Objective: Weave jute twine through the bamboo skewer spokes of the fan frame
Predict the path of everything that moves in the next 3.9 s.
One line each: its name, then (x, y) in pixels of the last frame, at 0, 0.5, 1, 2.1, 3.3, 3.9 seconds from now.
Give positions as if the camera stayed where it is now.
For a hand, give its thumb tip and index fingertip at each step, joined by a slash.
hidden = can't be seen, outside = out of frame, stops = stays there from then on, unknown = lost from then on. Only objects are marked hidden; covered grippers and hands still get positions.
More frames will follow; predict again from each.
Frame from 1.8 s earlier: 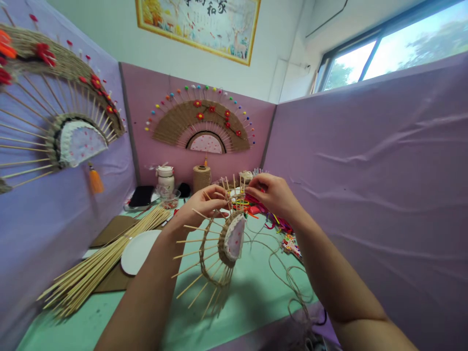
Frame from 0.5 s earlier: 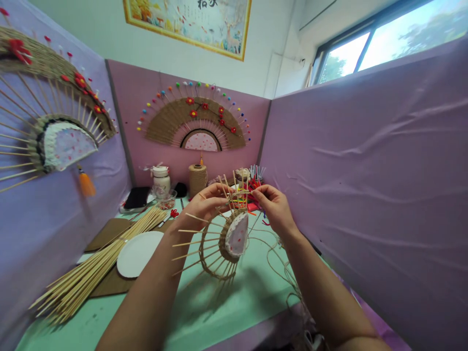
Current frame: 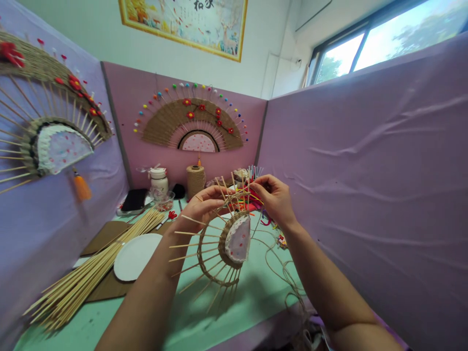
small bamboo skewer fan frame: (221, 240) (221, 238) (220, 241) (224, 244) (219, 254) (217, 254)
left hand: (225, 202)/(229, 193) (227, 208)/(229, 197) (227, 204)/(229, 197) (225, 203)/(227, 198) (215, 203)/(222, 200) (215, 201)/(220, 201)
right hand: (251, 184)/(253, 187) (246, 186)/(250, 189) (251, 175)/(247, 179) (249, 169)/(249, 173) (242, 202)/(246, 206) (235, 212)/(233, 212)

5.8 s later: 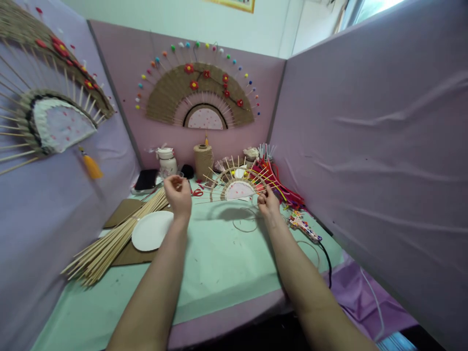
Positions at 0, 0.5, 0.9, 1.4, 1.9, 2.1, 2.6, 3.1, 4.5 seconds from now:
small bamboo skewer fan frame: (238, 181) (218, 189) (215, 185) (199, 188) (192, 186) (188, 185) (206, 161) (203, 181) (208, 202)
loose strand of jute twine: (247, 224) (285, 235) (282, 235) (280, 230) (280, 230) (280, 230) (280, 230) (276, 227) (271, 233)
left hand: (190, 181)/(184, 178) (230, 202)/(233, 183) (222, 198)/(225, 181) unknown
right hand: (266, 179)/(268, 190) (253, 187)/(253, 196) (241, 206)/(237, 207) (207, 228)/(196, 219) (180, 208)/(180, 212) (186, 195)/(186, 200) (204, 168)/(204, 174) (215, 167)/(214, 172) (240, 141)/(239, 145)

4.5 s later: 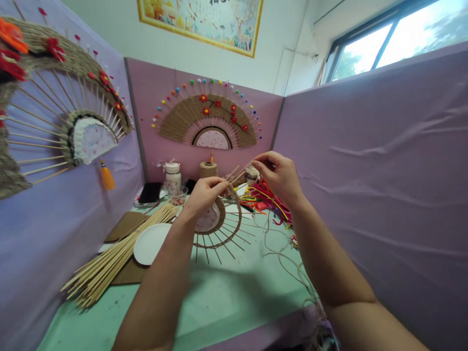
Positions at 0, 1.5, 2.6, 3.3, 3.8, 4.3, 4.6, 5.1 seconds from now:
small bamboo skewer fan frame: (221, 216) (236, 224) (235, 227) (239, 227) (240, 228) (229, 223) stops
left hand: (228, 183)/(230, 190) (235, 174)/(233, 188) (241, 183)/(233, 192) (240, 179)/(245, 186) (239, 189)/(239, 189) (225, 185)/(225, 186) (222, 185)/(225, 182) (219, 186)/(225, 182)
right hand: (254, 163)/(253, 166) (258, 196)/(259, 200) (262, 178)/(260, 182) (270, 199)/(269, 201) (251, 203)/(255, 206) (242, 201)/(240, 200) stops

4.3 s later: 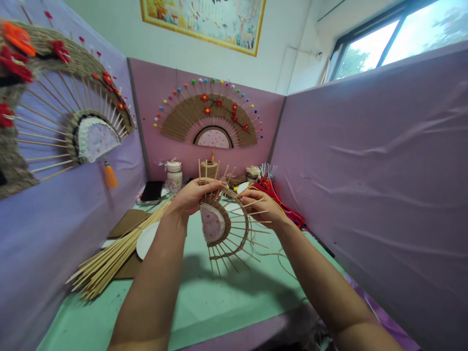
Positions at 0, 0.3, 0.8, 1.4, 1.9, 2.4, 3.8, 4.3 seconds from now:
small bamboo skewer fan frame: (227, 221) (227, 221) (226, 221) (224, 220) (224, 221) (228, 219) (220, 226) (218, 225)
loose strand of jute twine: (272, 253) (272, 253) (274, 252) (278, 253) (280, 253) (278, 254) (288, 255) (291, 258)
left hand: (224, 183)/(224, 185) (221, 184)/(224, 181) (218, 185)/(225, 181) (215, 184)/(222, 180) (213, 184)/(220, 179) (211, 176)/(216, 167) (210, 182)/(218, 175) (207, 181)/(215, 173)
right hand: (241, 200)/(239, 198) (240, 203)/(238, 200) (242, 201)/(240, 200) (259, 192)/(257, 193) (263, 200)/(261, 203) (246, 210)/(245, 210) (266, 213)/(258, 212) (270, 213)/(256, 204)

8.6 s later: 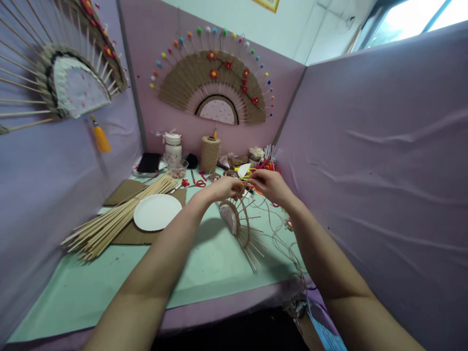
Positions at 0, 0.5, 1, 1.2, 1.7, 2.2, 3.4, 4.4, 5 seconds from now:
small bamboo skewer fan frame: (238, 216) (238, 217) (243, 215) (243, 217) (239, 214) (237, 216) (233, 211) stops
loose strand of jute twine: (278, 234) (280, 242) (285, 246) (285, 248) (287, 240) (285, 245) (289, 251) (269, 213) (270, 213)
left hand: (237, 195)/(242, 197) (237, 194)/(241, 193) (242, 198)/(246, 189) (244, 200)/(247, 199) (241, 198)/(242, 200) (240, 197)/(240, 198) (242, 199)/(238, 197) (236, 203)/(237, 183) (241, 204)/(234, 195)
right hand: (250, 182)/(250, 185) (254, 212)/(252, 215) (257, 211)/(255, 212) (258, 213)/(255, 214) (256, 191)/(258, 197) (258, 211)/(260, 216) (267, 212)/(264, 214) (248, 220)/(245, 221) (244, 220)/(241, 222)

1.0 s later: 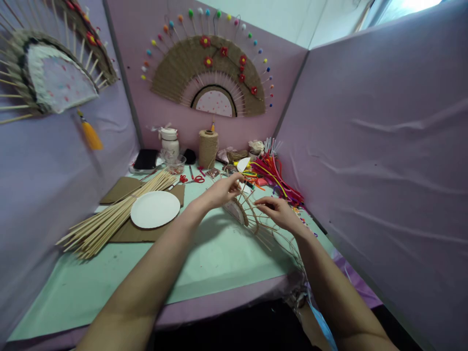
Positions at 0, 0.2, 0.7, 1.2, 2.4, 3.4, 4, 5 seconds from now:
small bamboo skewer fan frame: (241, 210) (241, 212) (237, 209) (236, 210) (231, 206) (229, 206) (227, 207) (225, 197)
loose strand of jute twine: (284, 240) (284, 242) (286, 235) (284, 239) (288, 245) (268, 208) (269, 207) (283, 244)
left hand: (239, 193)/(244, 183) (242, 194)/(245, 194) (239, 192)/(240, 195) (238, 192)/(238, 193) (240, 193)/(235, 192) (234, 198)/(235, 177) (239, 199)/(232, 189) (233, 173)/(218, 182)
right hand: (256, 206)/(253, 206) (256, 207)/(254, 208) (254, 186)/(256, 192) (256, 206)/(258, 211) (266, 207)/(263, 208) (246, 215)/(244, 215) (243, 214)/(239, 216) (262, 202)/(255, 197)

